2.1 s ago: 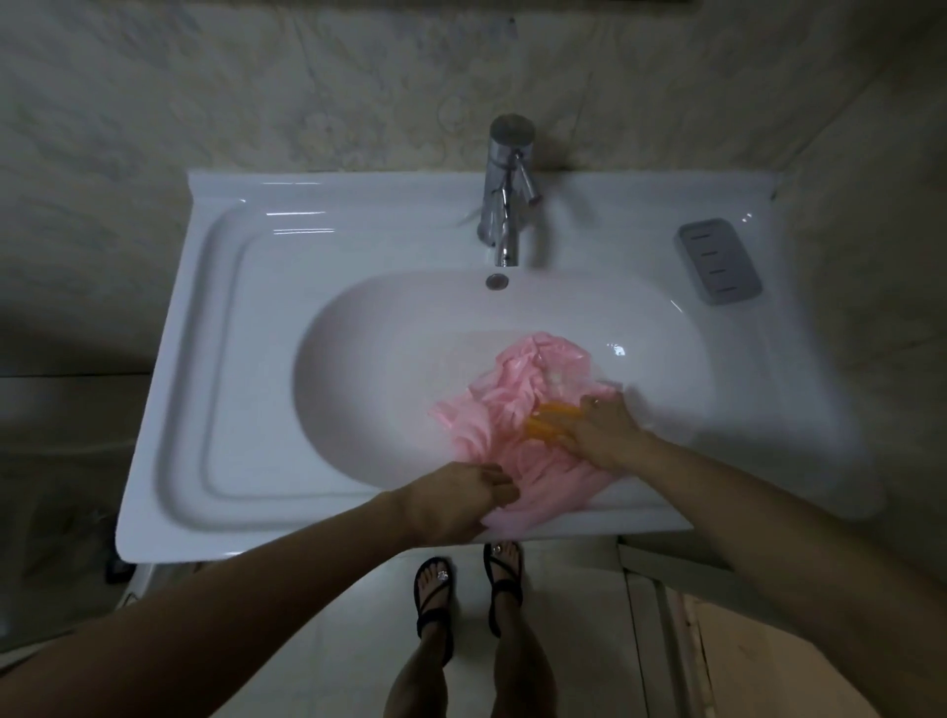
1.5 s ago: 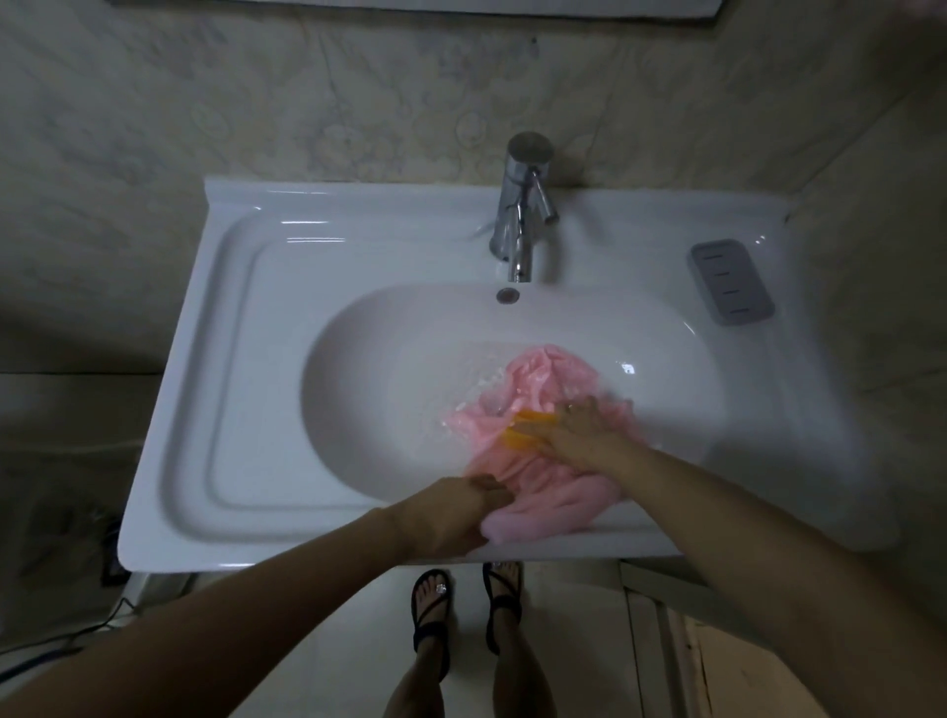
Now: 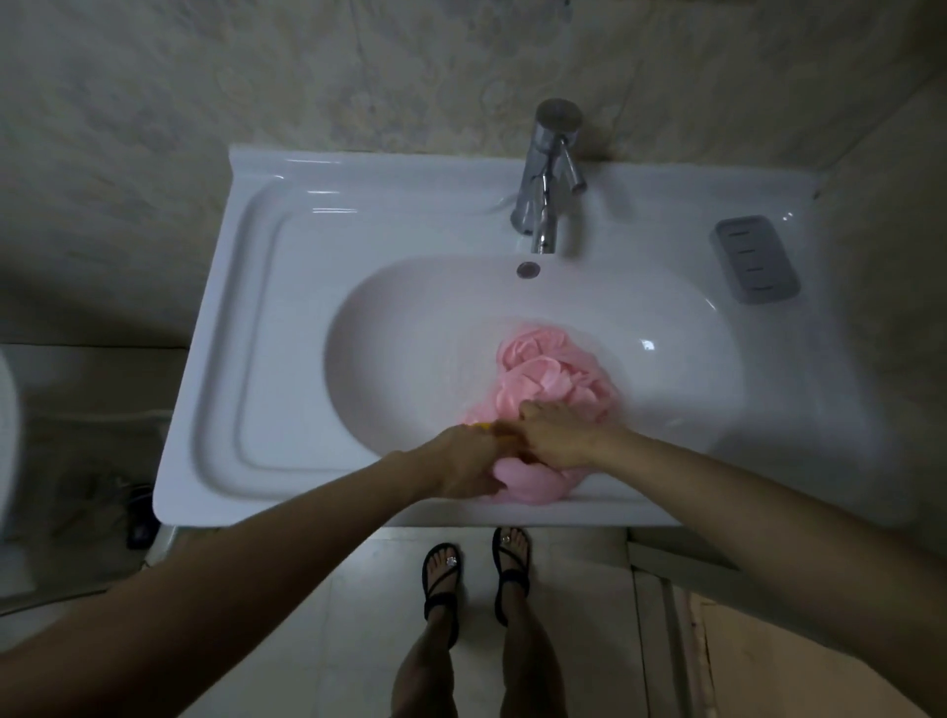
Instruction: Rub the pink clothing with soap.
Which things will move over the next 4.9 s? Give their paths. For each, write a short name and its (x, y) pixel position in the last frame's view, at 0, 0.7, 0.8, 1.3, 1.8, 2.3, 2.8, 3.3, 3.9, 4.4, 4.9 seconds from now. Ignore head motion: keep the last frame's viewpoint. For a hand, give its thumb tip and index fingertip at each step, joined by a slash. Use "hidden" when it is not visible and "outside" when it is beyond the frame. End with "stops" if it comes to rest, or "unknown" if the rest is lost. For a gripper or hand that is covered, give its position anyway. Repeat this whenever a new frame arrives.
pink clothing: (545, 403) (539, 405) (536, 415) (546, 406) (556, 415) (559, 412) (549, 414) (547, 413) (541, 406) (542, 439) (544, 437)
orange soap bar: (487, 428) (517, 433) (544, 418) (543, 440) (612, 382) (616, 372) (638, 311) (632, 306) (600, 290) (541, 388) (567, 394)
left hand: (506, 482)/(531, 448) (490, 482)/(489, 468) (485, 485)/(483, 476) (500, 488)/(515, 458) (568, 412)/(529, 413) (565, 448)/(555, 437) (523, 425)/(539, 410) (549, 451)/(543, 425) (544, 387)/(541, 374) (539, 472)/(529, 436) (530, 479)/(533, 406)
right hand: (506, 449)/(489, 433) (527, 445)/(504, 426) (546, 431)/(528, 411) (554, 462)/(524, 433) (604, 374)/(603, 353) (627, 365)/(615, 339) (646, 301)/(638, 285) (653, 312)/(618, 300) (630, 270)/(577, 294) (539, 397)/(517, 369) (549, 392)/(544, 374)

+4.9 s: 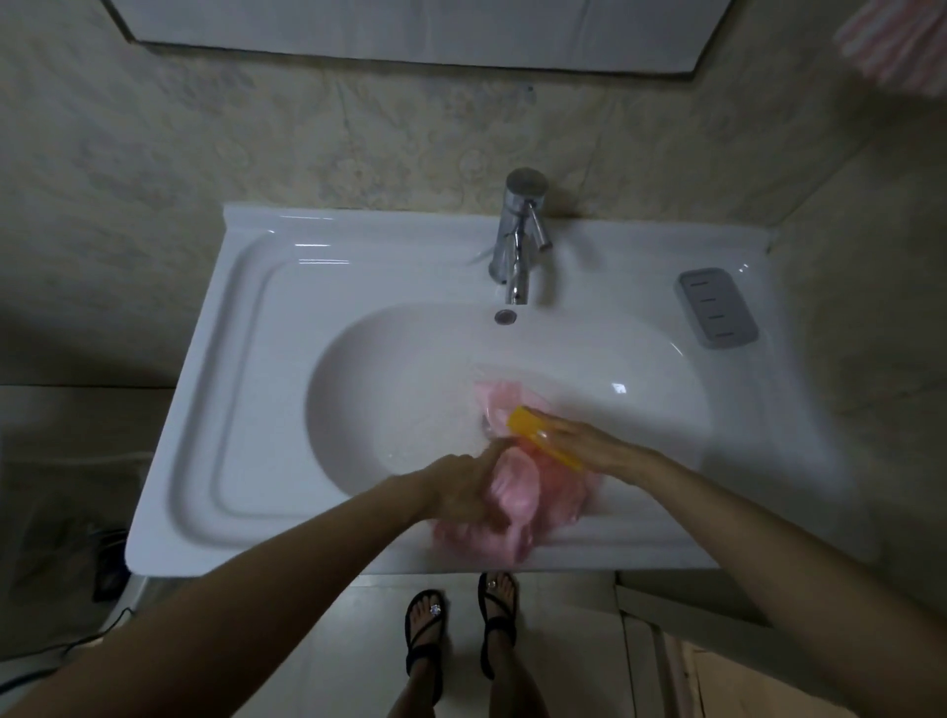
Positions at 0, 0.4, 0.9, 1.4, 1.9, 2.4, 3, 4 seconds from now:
pink clothing: (521, 481) (517, 474) (540, 452) (519, 452) (483, 495) (478, 492) (472, 487) (459, 487)
orange soap bar: (543, 438) (564, 455) (592, 405) (560, 403) (476, 463) (471, 471) (462, 440) (480, 452)
left hand: (507, 524)/(510, 450) (526, 516)/(497, 502) (547, 476)/(537, 463) (492, 508)/(509, 464) (456, 513)/(469, 497) (467, 505)/(447, 493) (466, 494)/(453, 498) (451, 511)/(441, 523)
right hand: (525, 436)/(521, 417) (553, 476)/(542, 440) (585, 402)/(574, 374) (559, 388)/(545, 372) (471, 469)/(457, 450) (474, 479)/(455, 457) (462, 444)/(455, 424) (477, 450)/(467, 432)

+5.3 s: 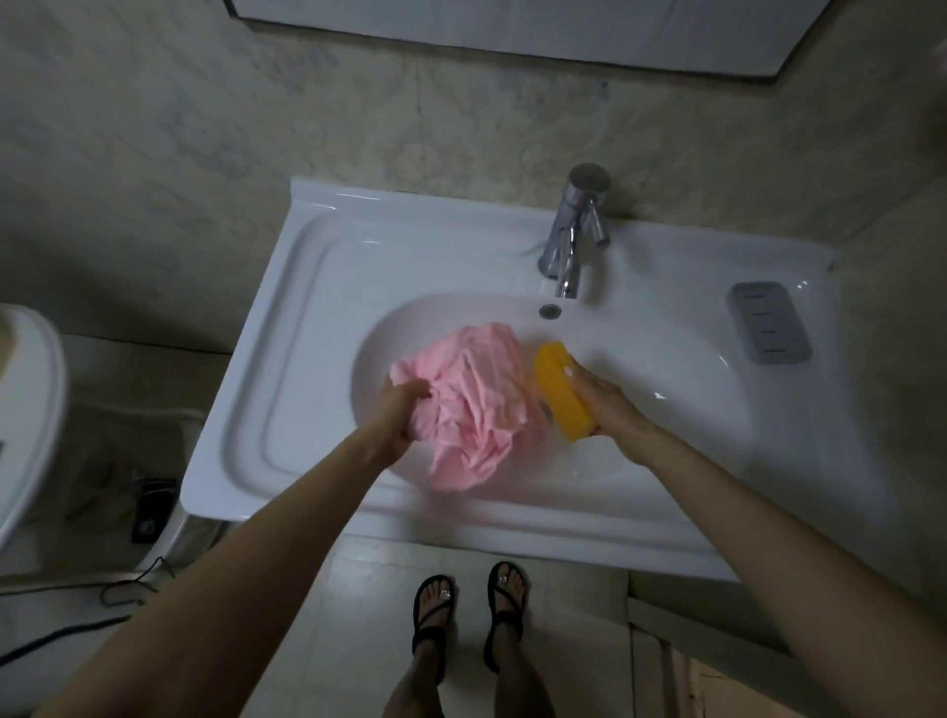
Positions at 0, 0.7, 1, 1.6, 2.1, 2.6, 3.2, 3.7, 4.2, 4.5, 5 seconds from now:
pink clothing: (468, 400) (414, 457) (417, 453) (417, 443) (413, 443) (417, 444) (421, 445) (398, 434) (437, 432) (445, 416) (489, 408)
orange soap bar: (564, 391) (417, 396) (443, 420) (434, 424) (438, 430) (442, 436) (455, 452) (416, 400) (436, 426) (548, 363) (787, 296)
left hand: (437, 395)/(430, 383) (406, 463)/(391, 425) (400, 470)/(384, 454) (389, 462)/(378, 463) (392, 460)/(385, 456) (394, 458)/(382, 458) (405, 457)/(393, 456) (396, 433)/(389, 444) (345, 461)/(356, 470) (375, 381)/(370, 393) (492, 439)/(504, 417)
right hand: (565, 369)/(562, 359) (419, 399)/(417, 368) (433, 427)/(438, 407) (423, 411)/(436, 426) (434, 429)/(434, 419) (438, 441)/(436, 432) (449, 458)/(464, 451) (415, 390)/(412, 372) (420, 425)/(426, 408) (548, 350)/(545, 342) (774, 284)/(831, 302)

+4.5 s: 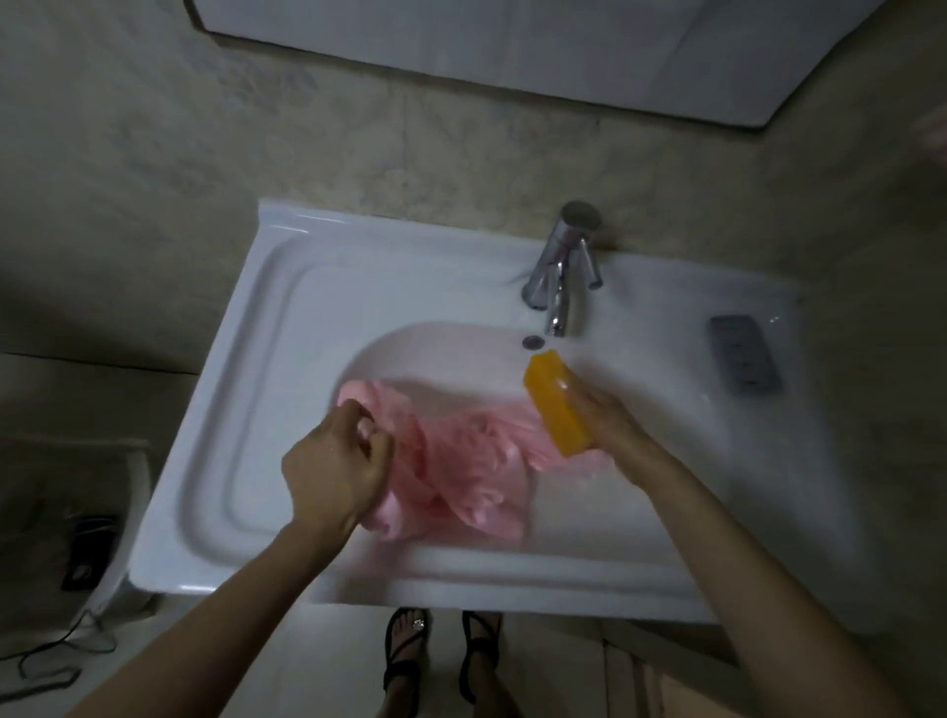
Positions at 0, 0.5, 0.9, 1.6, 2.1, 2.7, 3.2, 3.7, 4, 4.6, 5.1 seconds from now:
pink clothing: (451, 462) (485, 437) (458, 441) (423, 444) (415, 453) (414, 478) (434, 412) (441, 382) (439, 385) (446, 405) (450, 402)
orange soap bar: (558, 403) (783, 336) (756, 338) (759, 350) stops
left hand: (378, 426)/(369, 436) (489, 470)/(500, 445) (456, 443)/(477, 409) (443, 433)/(421, 424) (432, 447)/(401, 428) (428, 512)/(409, 435) (367, 437)/(355, 399) (403, 387)/(408, 381) (369, 427)/(349, 386) (394, 452)/(398, 456) (457, 414)/(462, 423)
right hand: (556, 387)/(549, 375) (775, 320)/(824, 336) (743, 341)/(763, 337) (531, 460)/(519, 433) (519, 441)/(515, 427) (416, 440)/(413, 445) (492, 345)/(460, 346) (500, 319)/(469, 334) (491, 314)/(475, 320) (516, 319)/(495, 317) (495, 319)/(473, 333)

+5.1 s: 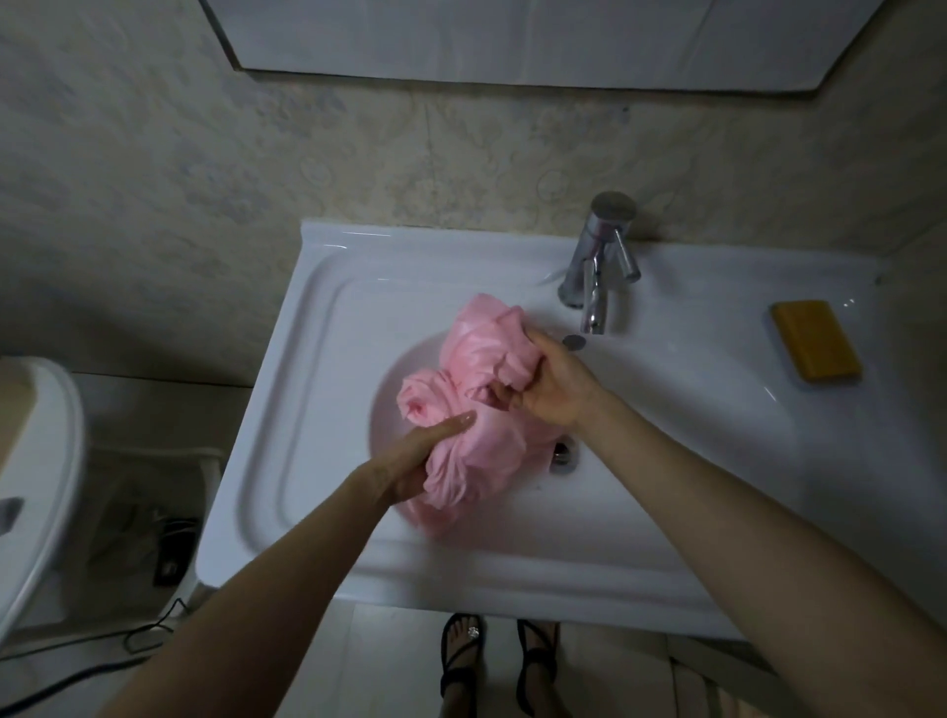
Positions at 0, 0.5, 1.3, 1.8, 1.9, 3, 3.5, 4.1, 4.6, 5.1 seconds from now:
pink clothing: (475, 412) (468, 438) (468, 485) (490, 473) (490, 461) (522, 464) (507, 453) (536, 466) (521, 468) (527, 482)
left hand: (481, 423)/(489, 432) (456, 426)/(420, 412) (496, 524)/(491, 493) (500, 514)/(497, 474) (495, 501)/(495, 457) (501, 471)/(500, 422) (494, 494)/(474, 418) (545, 511)/(517, 423) (527, 502)/(509, 444) (528, 504)/(511, 442)
right hand: (517, 325)/(496, 340) (540, 422)/(550, 414) (469, 442)/(481, 447) (493, 431)/(489, 429) (509, 410)/(516, 406) (625, 426)/(616, 394) (528, 443)/(519, 409) (539, 423)/(569, 404) (540, 423)/(539, 435) (532, 441)/(540, 452)

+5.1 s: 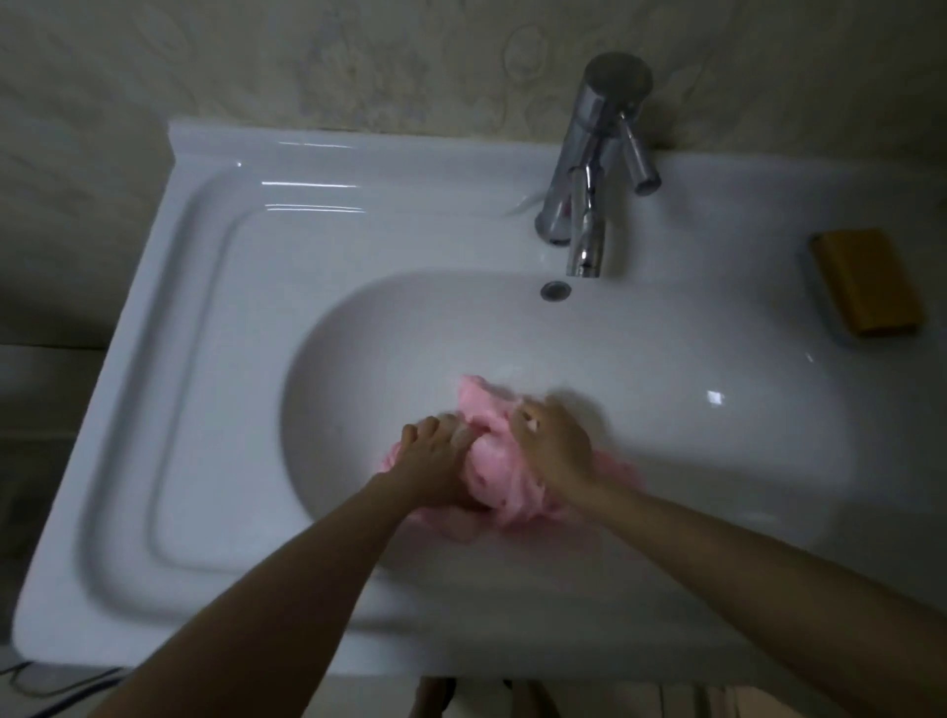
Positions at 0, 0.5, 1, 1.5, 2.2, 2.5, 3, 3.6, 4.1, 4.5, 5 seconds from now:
pink clothing: (496, 471) (492, 479) (539, 432) (517, 433) (497, 435) (504, 434) (514, 443) (517, 454) (528, 446) (511, 443) (510, 440)
left hand: (497, 500)/(477, 420) (471, 475)/(469, 427) (513, 434)/(506, 397) (491, 459)/(477, 385) (472, 535)/(456, 451) unknown
right hand: (503, 421)/(512, 433) (478, 492)/(483, 508) (554, 336)/(583, 352) (552, 378)/(601, 365) (525, 374)/(534, 388) (507, 439)/(518, 440) (523, 382)/(536, 379) (517, 419)/(540, 413) (554, 397)/(568, 370) (537, 383)/(532, 372) (525, 372)/(524, 367)

